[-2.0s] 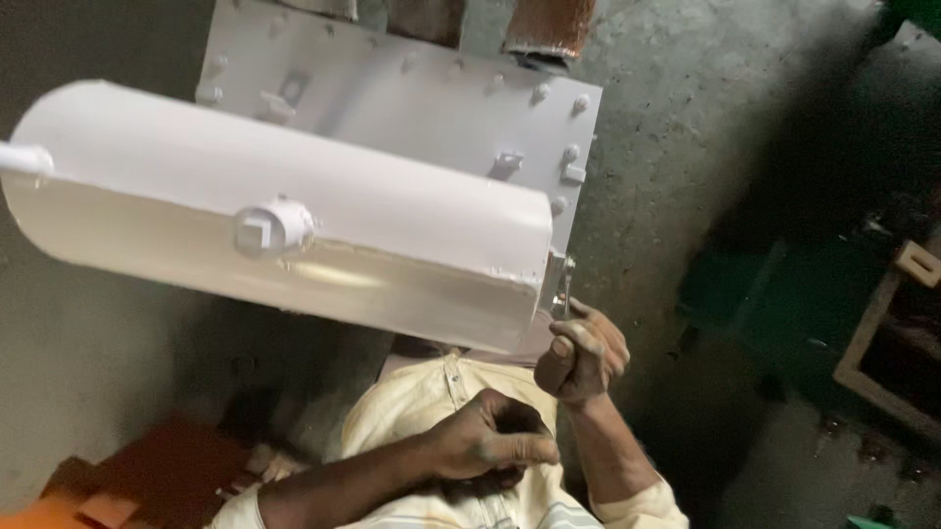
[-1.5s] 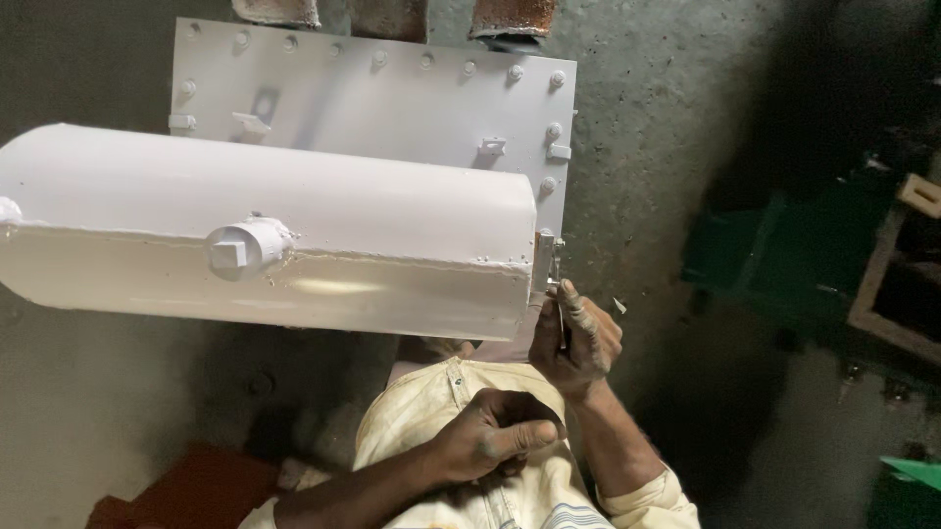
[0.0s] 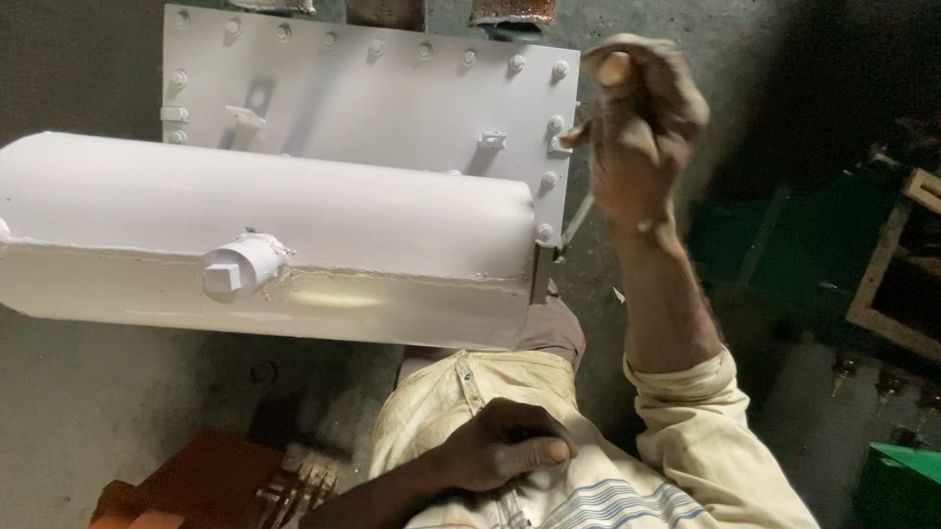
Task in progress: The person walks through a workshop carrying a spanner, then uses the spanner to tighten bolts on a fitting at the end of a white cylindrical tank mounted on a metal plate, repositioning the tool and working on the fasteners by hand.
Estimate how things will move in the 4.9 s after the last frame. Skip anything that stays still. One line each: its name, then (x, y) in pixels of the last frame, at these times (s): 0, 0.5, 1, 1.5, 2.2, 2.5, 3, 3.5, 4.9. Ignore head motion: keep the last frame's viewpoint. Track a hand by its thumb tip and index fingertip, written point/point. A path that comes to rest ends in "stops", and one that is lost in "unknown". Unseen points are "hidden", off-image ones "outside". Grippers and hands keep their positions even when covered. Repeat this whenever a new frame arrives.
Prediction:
small steel spanner: (579, 217) (548, 240) (547, 271) (547, 273) (560, 293) (552, 283) (611, 298) hidden (576, 305)
left hand: (561, 451)/(565, 454) (557, 456)/(562, 460) (550, 469)/(557, 470) (536, 462)/(540, 461) (543, 467)/(544, 458) (541, 448)/(546, 443) (555, 411)/(569, 407) (548, 414)/(556, 418) (554, 357)/(574, 304)
right hand: (618, 68)/(591, 63) (556, 165)/(539, 175) (571, 285)/(557, 267) (559, 290)/(548, 267) (557, 324)/(567, 286) (537, 324)/(546, 305) (629, 366)/(612, 340) (563, 247)/(564, 233) (607, 348)/(619, 322)

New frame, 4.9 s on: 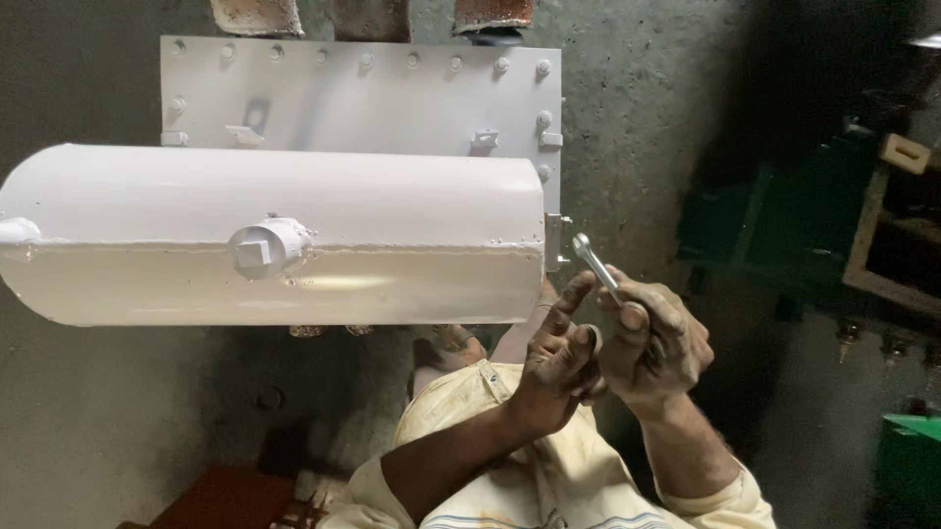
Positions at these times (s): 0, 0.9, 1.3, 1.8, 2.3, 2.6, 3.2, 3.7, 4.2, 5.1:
small steel spanner: (598, 269) (582, 249) (581, 192) (556, 214) (566, 254) (560, 251) (591, 257) (551, 288) (553, 358) (549, 403)
left hand: (578, 332)/(590, 280) (583, 335)/(593, 276) (584, 344)/(601, 299) (584, 382)/(594, 330) (582, 404)/(574, 329) (576, 401)/(562, 325) (578, 408)/(573, 338) (584, 415)/(564, 332) (545, 381)/(553, 349) (537, 389)/(554, 389)
right hand: (636, 307)/(644, 280) (606, 248)/(600, 245) (584, 103)/(585, 104) (545, 167)/(525, 171) (559, 278)/(562, 239) (567, 276)/(567, 242) (593, 284)/(589, 250) (572, 300)/(558, 283) (570, 372)/(576, 354) (552, 374)/(555, 335)

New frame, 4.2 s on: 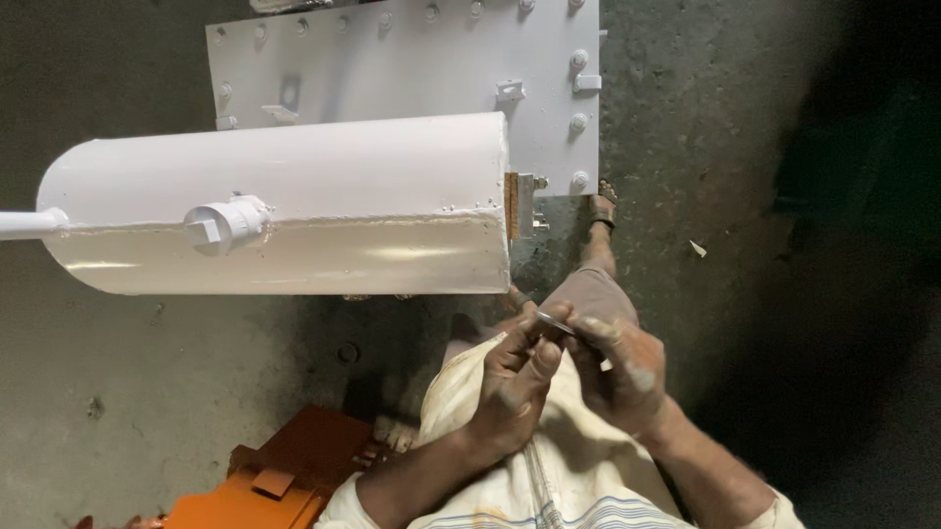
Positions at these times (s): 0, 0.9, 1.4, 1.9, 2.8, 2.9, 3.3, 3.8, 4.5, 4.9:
small steel spanner: (556, 323) (549, 370) (577, 350) (631, 308) (577, 340) (562, 356) (543, 363) (523, 362) hidden hidden
left hand: (545, 347)/(560, 313) (537, 355)/(558, 355) (575, 348)/(594, 349) (645, 295)/(648, 296) (589, 345)/(587, 329) (577, 358)/(576, 342) (550, 370)/(549, 357) (526, 371)/(525, 361) (587, 369)/(583, 365) (583, 376)/(579, 372)
right hand: (575, 338)/(578, 319) (556, 340)/(553, 299) (592, 340)/(586, 302) (643, 258)/(637, 213) (566, 270)/(558, 233) (548, 268)/(544, 236) (550, 252)/(546, 232) (558, 265)/(559, 247) (559, 329)/(557, 295) (563, 341)/(556, 319)

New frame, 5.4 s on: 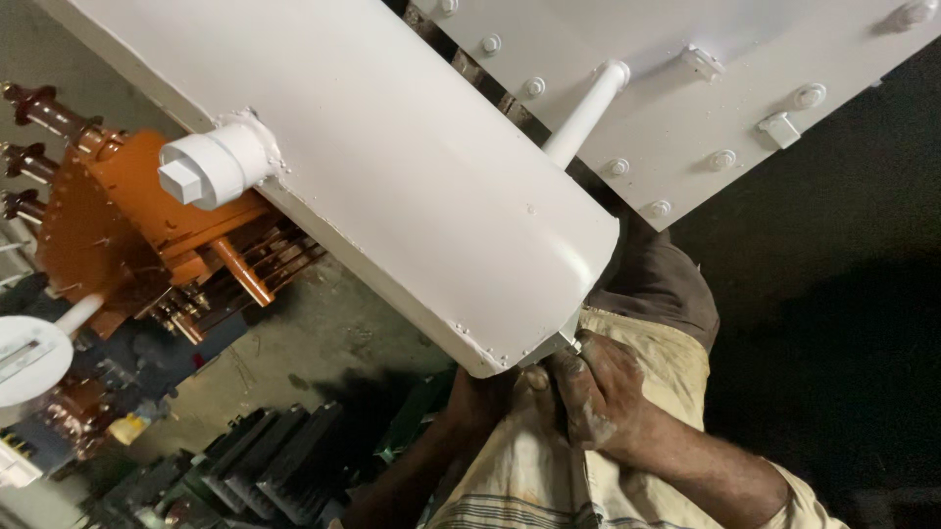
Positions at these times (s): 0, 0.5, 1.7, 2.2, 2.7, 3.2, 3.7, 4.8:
small steel spanner: hidden hidden (611, 340) (702, 319) (709, 325) (728, 314) (719, 315) (649, 400)
left hand: (521, 362)/(520, 352) (536, 360)/(545, 347) (584, 356)/(600, 310) (619, 358)/(660, 325) (642, 342)/(658, 342) (648, 349)/(651, 350) (635, 354)/(653, 345) (614, 359)/(643, 343)
right hand: (537, 366)/(549, 346) (632, 367)/(597, 325) (624, 360)/(617, 333) (724, 323)/(740, 306) (777, 328)/(775, 299) (841, 328)/(797, 291) (750, 319)/(751, 288) (614, 406)/(683, 386)

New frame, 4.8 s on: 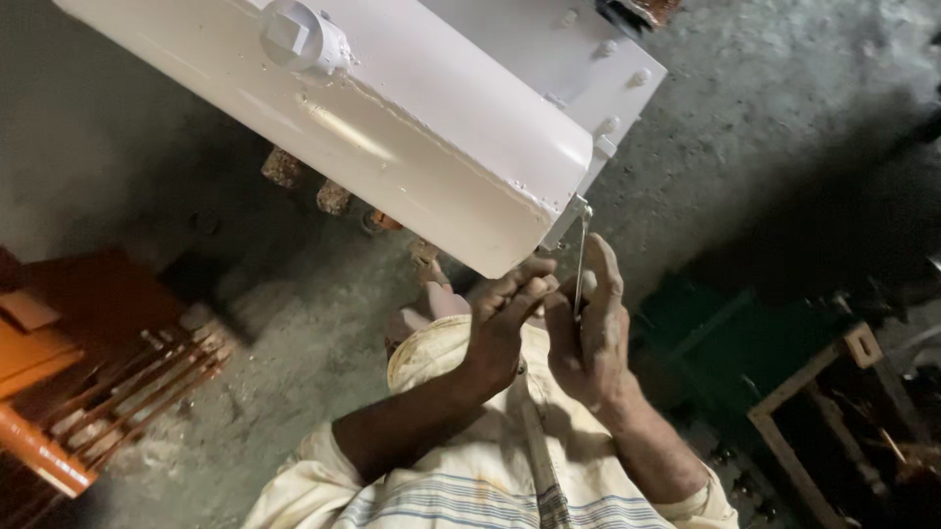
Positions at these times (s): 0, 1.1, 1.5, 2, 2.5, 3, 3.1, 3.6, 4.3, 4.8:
small steel spanner: (581, 262) (610, 209) (609, 203) (602, 216) (602, 246) (612, 224) (607, 224) (587, 239) (573, 251) (566, 265)
left hand: (541, 285)/(555, 267) (573, 289)/(594, 237) (570, 294)/(587, 232) (566, 297)/(587, 234) (568, 305)/(588, 233) (548, 307)/(582, 270) (549, 310)/(579, 283) (538, 300)/(567, 275) (517, 325)/(539, 316) (521, 322)/(556, 297)
right hand: (559, 288)/(598, 233) (721, 72)/(640, 146) (720, 70)/(633, 139) (627, 163)/(584, 197) (606, 243)/(587, 241) (631, 217)/(631, 203) (642, 211)/(630, 200) (601, 220)/(601, 210) (584, 245)/(586, 229) (585, 266)/(586, 247)

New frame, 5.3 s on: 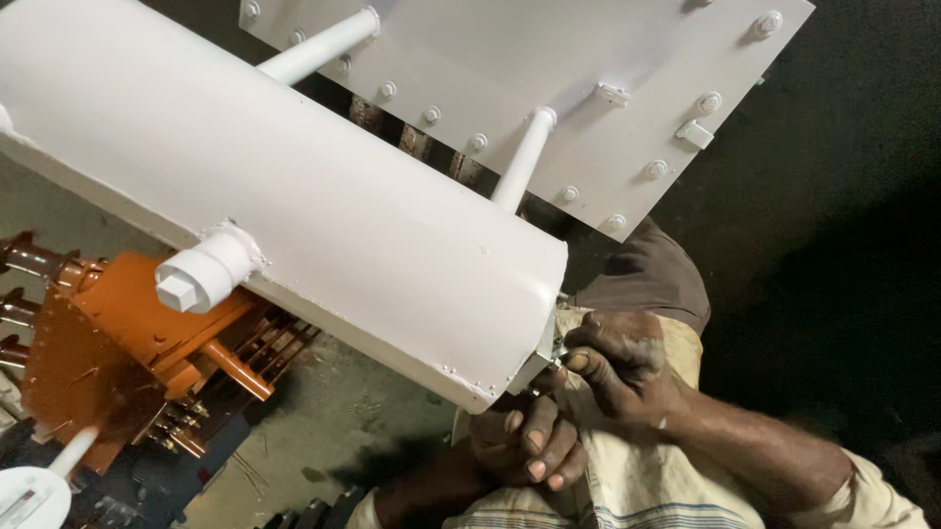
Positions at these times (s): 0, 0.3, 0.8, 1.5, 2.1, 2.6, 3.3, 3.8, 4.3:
small steel spanner: (562, 354) (564, 372) (612, 317) (588, 362) (592, 302) (596, 260) (571, 308) (585, 325) (563, 367)
left hand: (512, 416)/(561, 374) (511, 426)/(560, 396) (507, 454)/(553, 383) (528, 393)/(555, 364) (531, 404)/(557, 385) (524, 432)/(547, 412) (502, 435)/(525, 413) (521, 427)/(543, 408) (542, 396)/(567, 348)
right hand: (571, 354)/(566, 355) (570, 369)/(559, 390) (607, 361)/(607, 325) (597, 379)/(599, 380) (633, 332)/(621, 318) (636, 148)/(623, 206) (573, 332)/(545, 350) (582, 364)/(578, 373) (558, 395)/(554, 403)

